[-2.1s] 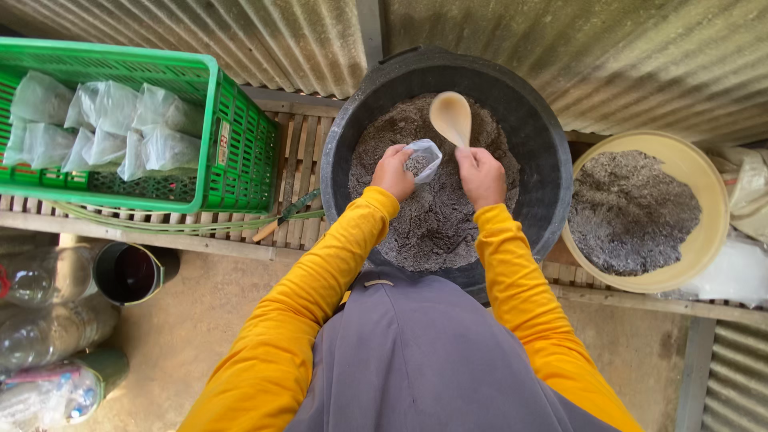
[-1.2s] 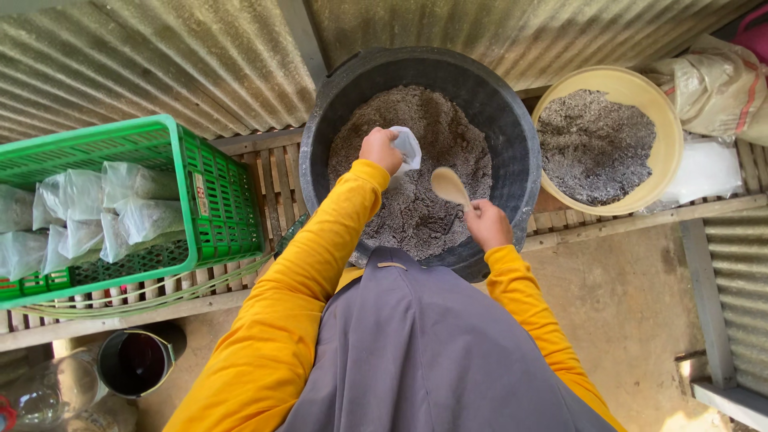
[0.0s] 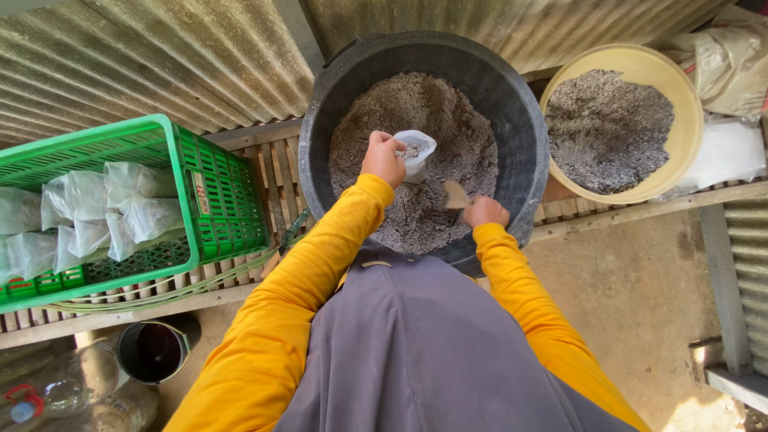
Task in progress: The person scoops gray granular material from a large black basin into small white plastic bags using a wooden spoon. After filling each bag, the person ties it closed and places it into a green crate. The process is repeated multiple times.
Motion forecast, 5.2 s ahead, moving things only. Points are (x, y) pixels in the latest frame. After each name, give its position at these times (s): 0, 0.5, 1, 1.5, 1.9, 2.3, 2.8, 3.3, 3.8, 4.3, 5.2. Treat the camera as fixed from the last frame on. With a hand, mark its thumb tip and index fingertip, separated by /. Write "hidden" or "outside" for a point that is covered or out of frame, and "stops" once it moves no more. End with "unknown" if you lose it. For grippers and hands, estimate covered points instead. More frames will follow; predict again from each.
wooden spoon: (457, 197) (445, 204) (457, 187) (429, 157) (419, 158) (410, 159) (459, 182) (433, 207) (444, 167) (395, 147) (391, 118)
small white plastic bag: (414, 154) (416, 146) (411, 150) (412, 146) (403, 153) (400, 152) (392, 156) stops
left hand: (396, 158)/(403, 150) (398, 150)/(402, 134) (402, 162)/(402, 140) (405, 164)/(404, 135) (410, 162)/(410, 139) (393, 160)/(396, 139) (382, 163)/(379, 141) (378, 160)/(376, 141) (378, 156)/(381, 137) (379, 155)/(379, 136) (376, 160)/(380, 147)
right hand: (470, 206)/(469, 202) (454, 210)/(455, 208) (480, 203)/(477, 197) (454, 170)/(453, 165) (418, 155)/(419, 152) (417, 136)/(420, 137) (475, 192)/(475, 192) (442, 216)/(440, 213) (469, 190)/(462, 183) (413, 185)/(418, 164) (409, 152)/(404, 144)

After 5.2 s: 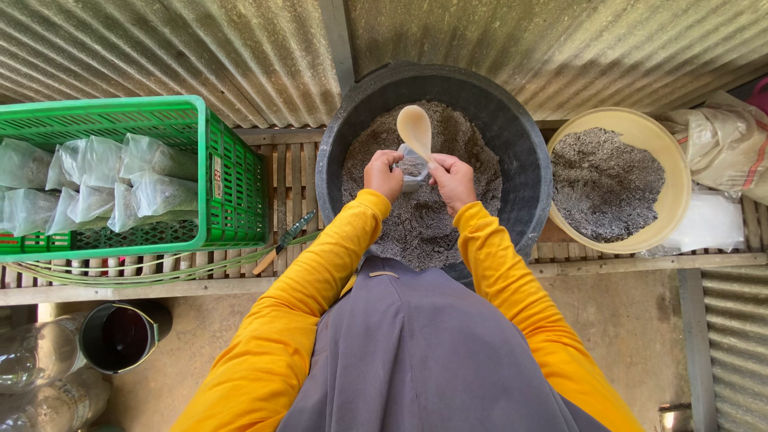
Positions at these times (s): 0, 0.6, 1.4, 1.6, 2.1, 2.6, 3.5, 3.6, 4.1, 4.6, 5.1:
wooden spoon: (416, 131) (451, 196) (460, 196) (454, 172) (423, 157) (452, 225) (420, 228) (424, 227) (450, 177) (423, 152) (459, 171)
right hand: (429, 164)/(425, 156) (462, 211)/(461, 202) (477, 221)/(474, 210) (475, 202)/(470, 188) (440, 193)/(445, 169) (466, 243)/(465, 231) (429, 240)/(427, 234) (431, 241)/(427, 230) (471, 209)/(468, 191) (438, 190)/(444, 166) (466, 200)/(475, 180)

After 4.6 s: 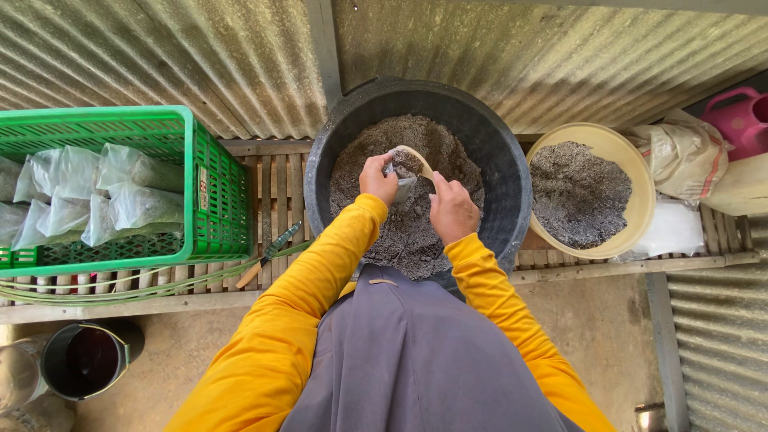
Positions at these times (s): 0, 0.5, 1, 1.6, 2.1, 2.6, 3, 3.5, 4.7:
wooden spoon: (415, 160) (449, 178) (430, 245) (426, 221) (429, 222) (420, 165) (408, 160) (416, 149) (414, 141)
left hand: (391, 172)/(391, 155) (388, 175)/(396, 164) (383, 173)/(385, 158) (384, 173)/(386, 162) (383, 172)/(382, 159) (387, 171)/(380, 156) (384, 170)/(382, 156) (395, 176)/(392, 167) (399, 177)/(401, 173)
right hand: (430, 196)/(436, 172) (457, 205)/(465, 186) (443, 260)/(441, 250) (433, 236)/(434, 224) (449, 244)/(443, 234) (447, 187)/(442, 176) (434, 187)/(433, 167) (414, 174)/(414, 182) (420, 172)/(427, 174)

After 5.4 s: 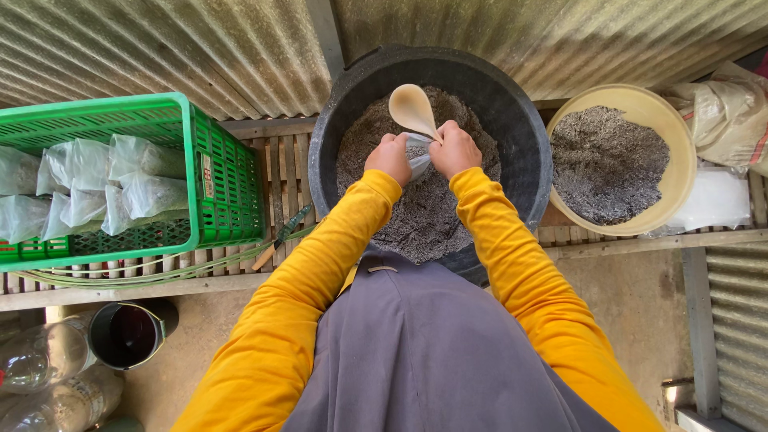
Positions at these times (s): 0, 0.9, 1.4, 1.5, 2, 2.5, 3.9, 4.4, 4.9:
wooden spoon: (414, 112) (450, 171) (441, 219) (443, 216) (466, 175) (436, 144) (444, 239) (464, 192) (427, 138)
left hand: (402, 158)/(405, 144) (395, 149)/(401, 133) (399, 144)/(405, 127) (400, 147)/(408, 131) (410, 153)/(414, 134) (415, 157)/(413, 132) (396, 152)/(399, 131) (402, 153)/(407, 130) (405, 152)/(400, 126)
right hand: (434, 142)/(441, 136) (464, 186)/(465, 178) (451, 225)/(447, 216) (457, 223)/(452, 215) (496, 191)/(487, 182) (459, 161)/(459, 146) (459, 240)/(456, 237) (496, 206)/(484, 195) (448, 160)/(450, 142)

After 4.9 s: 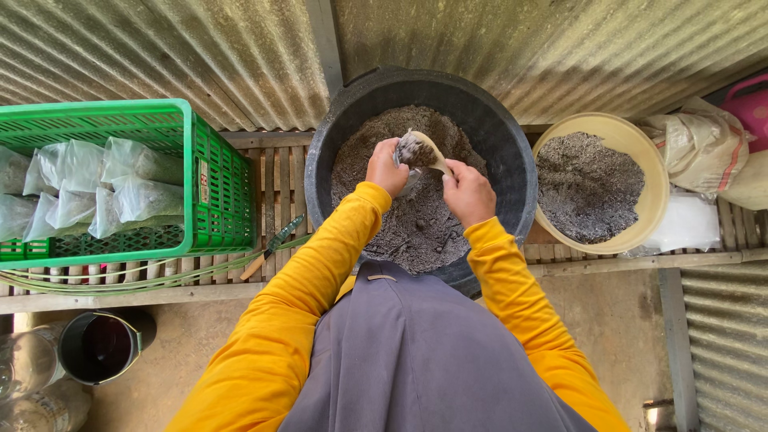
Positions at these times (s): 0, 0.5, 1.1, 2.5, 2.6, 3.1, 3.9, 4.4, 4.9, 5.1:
wooden spoon: (425, 151) (430, 135) (446, 141) (453, 169) (440, 156) (426, 150) (441, 242) (446, 246) stops
left hand: (403, 165)/(399, 140) (398, 168)/(398, 143) (392, 168)/(394, 151) (406, 170)/(410, 151) (406, 168)/(408, 148) (403, 168)/(401, 148) (397, 170)/(405, 159) stops
right hand: (445, 173)/(447, 156) (438, 165)/(449, 154) (447, 167)/(448, 175) (479, 185)/(472, 179) (467, 177)/(463, 168) (447, 171)/(452, 159) (456, 244)/(458, 236) (432, 168)/(431, 170) (436, 161)/(436, 159) (436, 158)/(437, 156)

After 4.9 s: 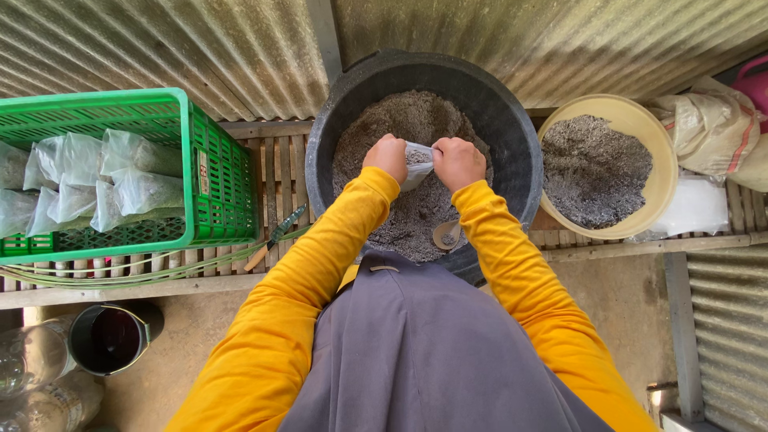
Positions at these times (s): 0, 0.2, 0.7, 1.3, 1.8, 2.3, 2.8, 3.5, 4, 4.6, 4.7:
wooden spoon: (448, 234) (448, 234) (448, 234) (448, 234) (438, 232) (418, 202) (438, 219) (437, 159) (419, 153) (453, 233) (451, 236)
small white plastic bag: (416, 163) (419, 161) (411, 162) (396, 170) (402, 177) (391, 171) (394, 168) (409, 165) stops
left hand: (400, 161)/(403, 153) (402, 160)/(407, 149) (407, 160)/(408, 156) (386, 173)/(390, 160) (385, 162)/(392, 160) (374, 166)/(385, 147) (378, 162)/(389, 141) (394, 159)/(400, 133) (394, 156)/(395, 131) (393, 159)/(394, 143) (393, 160)/(395, 145)
right hand: (436, 147)/(436, 145) (436, 144)/(437, 142) (413, 153)/(415, 151) (458, 183)/(456, 178) (461, 223)/(462, 223) (434, 204)/(432, 203) (455, 223)/(455, 223) (469, 175)/(470, 169) (446, 177)/(453, 162) (463, 231)/(473, 215) (451, 202)/(454, 178)

